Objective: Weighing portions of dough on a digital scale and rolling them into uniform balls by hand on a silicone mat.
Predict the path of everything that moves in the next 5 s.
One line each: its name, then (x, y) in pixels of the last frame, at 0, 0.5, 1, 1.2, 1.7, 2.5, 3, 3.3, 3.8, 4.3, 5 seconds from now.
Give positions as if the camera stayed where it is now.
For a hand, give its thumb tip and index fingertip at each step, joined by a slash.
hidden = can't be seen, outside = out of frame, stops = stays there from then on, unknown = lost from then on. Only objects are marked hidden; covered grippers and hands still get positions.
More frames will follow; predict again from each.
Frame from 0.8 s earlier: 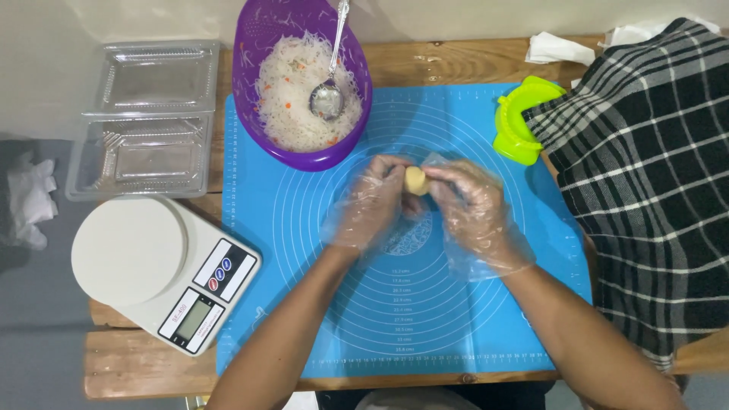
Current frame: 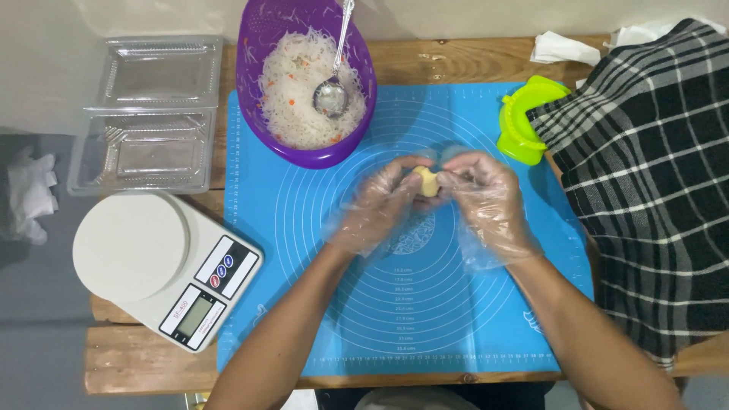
left hand: (427, 175)/(439, 158) (422, 164)/(434, 164) (421, 164)/(436, 156) (415, 165)/(428, 151) (422, 170)/(440, 153) (427, 170)/(435, 150) (415, 168)/(421, 148) (420, 165)/(431, 148) (429, 169)/(436, 148) (428, 162)/(432, 156) (424, 166)/(431, 154)
right hand: (432, 171)/(434, 162) (423, 182)/(432, 169) (441, 172)/(442, 161) (427, 174)/(431, 161) (435, 171)/(435, 162) (437, 176)/(439, 166) (435, 172)/(434, 163) (424, 181)/(433, 161) (433, 173)/(443, 165) (421, 185)/(429, 162) (431, 167)/(434, 164)

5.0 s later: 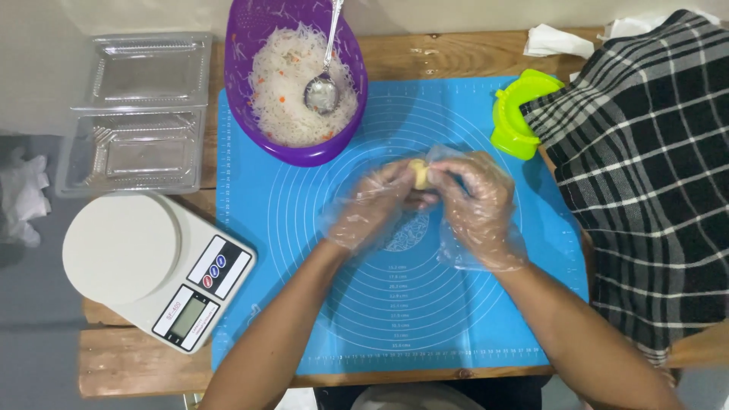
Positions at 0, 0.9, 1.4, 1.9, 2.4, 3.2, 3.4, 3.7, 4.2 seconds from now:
small yellow dough ball: (419, 173) (432, 171) (428, 170) (428, 177) (434, 176) (427, 184) (420, 190) (389, 220) (403, 226)
left hand: (420, 165)/(427, 153) (440, 179)/(436, 144) (439, 182)/(424, 158) (432, 177)/(421, 164) (438, 180)/(432, 166) (426, 185)/(418, 174) (398, 187)/(408, 187) (384, 167)/(400, 165) (410, 222)/(415, 210)
right hand: (427, 166)/(430, 164) (436, 167)/(440, 149) (429, 183)/(440, 153) (421, 192)/(436, 157) (428, 188)/(443, 153) (422, 197)/(433, 167) (415, 204)/(420, 174) (399, 229)/(394, 220) (426, 216)/(427, 207)

